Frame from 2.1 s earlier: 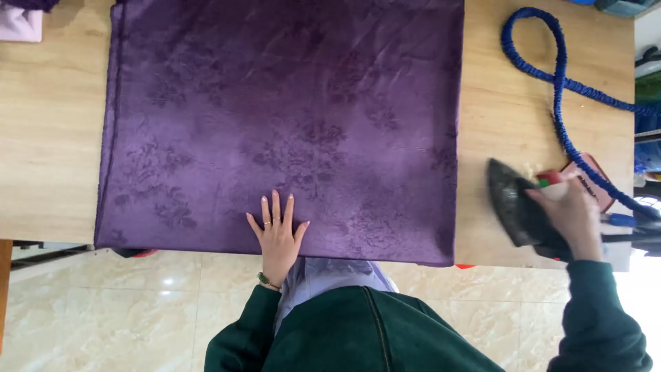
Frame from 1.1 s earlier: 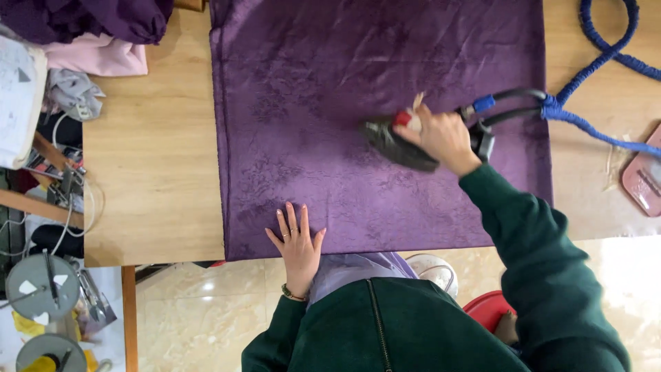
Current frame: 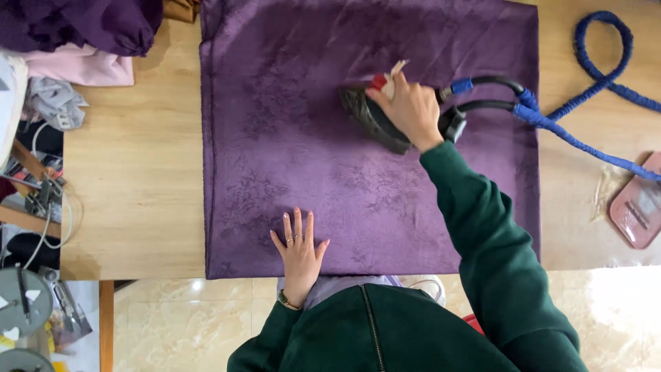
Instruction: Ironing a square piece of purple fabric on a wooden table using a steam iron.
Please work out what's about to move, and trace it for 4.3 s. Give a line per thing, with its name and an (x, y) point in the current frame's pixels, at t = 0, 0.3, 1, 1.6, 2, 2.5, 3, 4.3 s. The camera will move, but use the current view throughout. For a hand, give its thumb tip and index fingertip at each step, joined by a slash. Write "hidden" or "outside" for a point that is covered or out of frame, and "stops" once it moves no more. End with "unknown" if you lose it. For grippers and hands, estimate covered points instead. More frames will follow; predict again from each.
black steam iron with red button: (393, 114) (374, 72) (355, 66) (353, 118) (350, 111) (362, 115) (360, 111) (349, 105)
crumpled dark purple cloth: (88, 24) (88, 24) (88, 24) outside (79, 9) (84, 6) stops
orange-brown striped cloth: (180, 10) (180, 10) (180, 10) outside outside outside outside outside
left hand: (328, 241)/(311, 213) (324, 249)/(303, 224) (300, 246)/(273, 225) (194, 43)/(198, 32) outside outside outside (255, 53)/(257, 24)
right hand: (365, 96)/(394, 84) (348, 34)/(378, 36) (326, 36)/(352, 29) (333, 110)/(360, 98) (333, 116)/(357, 106) (349, 125)/(373, 107) (345, 115)/(370, 109) (329, 111)/(354, 101)

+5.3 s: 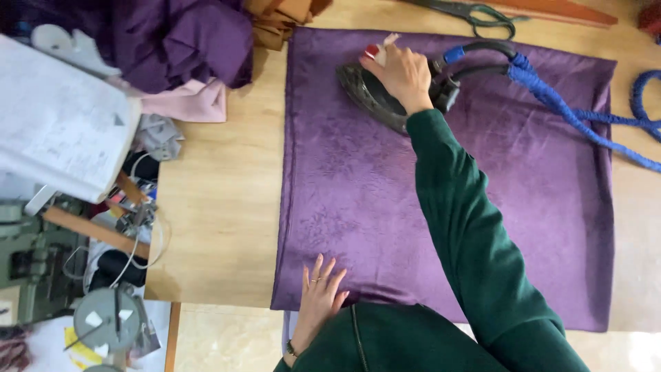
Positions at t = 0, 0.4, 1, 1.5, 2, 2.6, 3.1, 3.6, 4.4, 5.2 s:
black steam iron with red button: (387, 91) (387, 149) (362, 155) (335, 82) (341, 96) (351, 178) (356, 122) (356, 84) (347, 155) (344, 191)
left hand: (347, 291)/(345, 272) (342, 300)/(337, 274) (339, 293)/(331, 267) (338, 289)/(330, 260) (337, 284)/(326, 255) (337, 288)/(327, 259) (338, 289)/(327, 260) (337, 292)/(327, 263) (345, 291)/(341, 265) (341, 309)/(334, 282)
right hand: (362, 59)/(391, 40) (359, 129)/(384, 107) (335, 141)/(362, 113) (305, 55)/(334, 35) (311, 72)/(342, 68) (323, 179)/(344, 140) (324, 108)/(354, 99) (327, 54)/(355, 50) (319, 147)/(346, 131) (318, 189)/(342, 170)

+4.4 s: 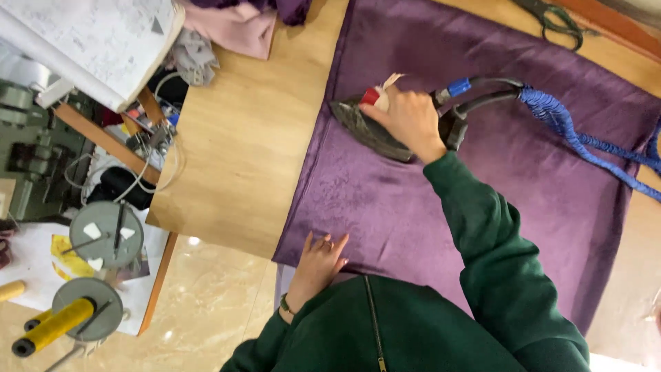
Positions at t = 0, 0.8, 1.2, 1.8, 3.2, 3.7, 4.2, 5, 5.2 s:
black steam iron with red button: (386, 126) (375, 162) (368, 178) (358, 170) (393, 98) (401, 244) (455, 163) (465, 137) (461, 138)
left hand: (345, 262)/(348, 236) (336, 278)/(336, 251) (337, 276)/(335, 250) (333, 266)/(329, 240) (331, 252)/(327, 226) (327, 252)/(323, 228) (366, 260)/(366, 230) (479, 190)/(457, 199) (465, 195)/(460, 200)
right hand: (361, 111)/(391, 101) (351, 154)/(379, 140) (345, 176)/(369, 162) (333, 168)/(359, 154) (370, 70)/(410, 43) (374, 249)/(404, 230) (443, 134)/(483, 128) (457, 97)/(487, 109) (456, 97)/(485, 108)

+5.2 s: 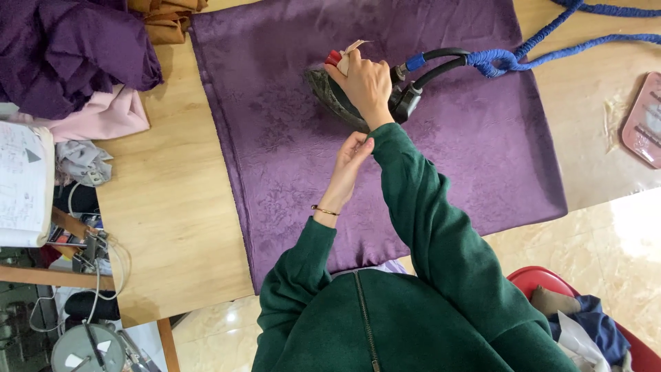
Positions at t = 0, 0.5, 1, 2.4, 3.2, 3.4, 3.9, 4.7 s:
black steam iron with red button: (352, 95) (352, 99) (352, 92) (360, 18) (413, 158) (428, 159) (455, 90) (453, 22)
left hand: (371, 140)/(371, 147) (375, 150)/(370, 156) (363, 121)/(368, 128) (348, 205)/(330, 177) (348, 203)/(330, 178) (348, 202)/(331, 177) (359, 196)/(341, 175) (423, 184)/(405, 158)
right hand: (324, 65)/(354, 60) (323, 69)/(353, 61) (323, 65)/(354, 61) outside (391, 154)/(418, 145) (408, 150)/(436, 145) (438, 67)/(466, 66) outside

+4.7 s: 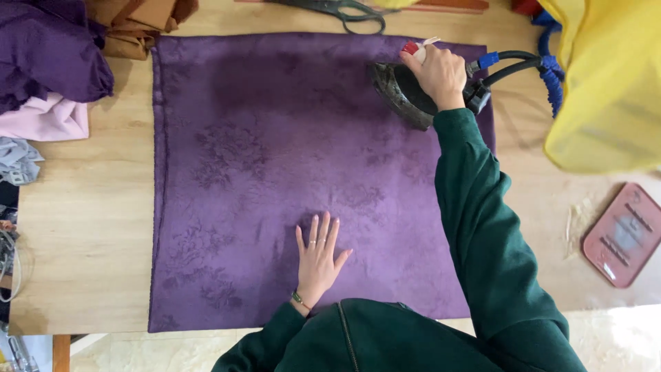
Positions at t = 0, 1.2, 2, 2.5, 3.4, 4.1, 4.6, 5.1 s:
black steam iron with red button: (418, 92) (437, 206) (476, 102) (469, 110) (475, 94) (482, 174) (470, 231) (443, 141)
right hand: (401, 52)/(429, 63) (426, 187)/(451, 194) (491, 58)/(502, 74) (478, 67)/(492, 83) (492, 45)/(500, 64) (490, 132)/(508, 148) (471, 204)/(487, 219) (428, 114)/(453, 115)

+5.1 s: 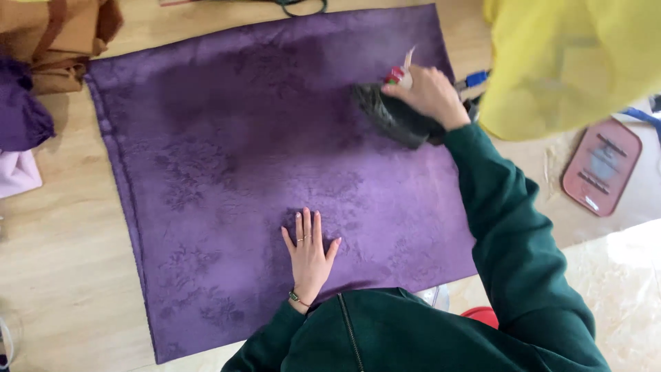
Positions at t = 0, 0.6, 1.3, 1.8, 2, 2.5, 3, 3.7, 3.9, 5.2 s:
black steam iron with red button: (405, 112) (331, 64) (357, 56) (418, 61) (427, 59) (435, 57) (446, 93) (457, 211) (454, 212) (369, 135)
left hand: (340, 239)/(317, 212) (341, 243)/(317, 216) (341, 243)/(316, 216) (340, 243)/(316, 217) (339, 242)/(315, 216) (340, 242)/(315, 215) (339, 239)/(316, 214) (337, 239)/(314, 214) (338, 239)/(315, 214) (287, 284)/(256, 269)
right hand: (384, 88)/(411, 83) (298, 35)/(314, 25) (330, 21)/outside (409, 15)/(431, 28) (422, 9)/(447, 24) (443, 3)/(460, 19) (453, 46)/(461, 62) (451, 183)/(471, 194) (448, 189)/(468, 198) (337, 110)/(359, 104)

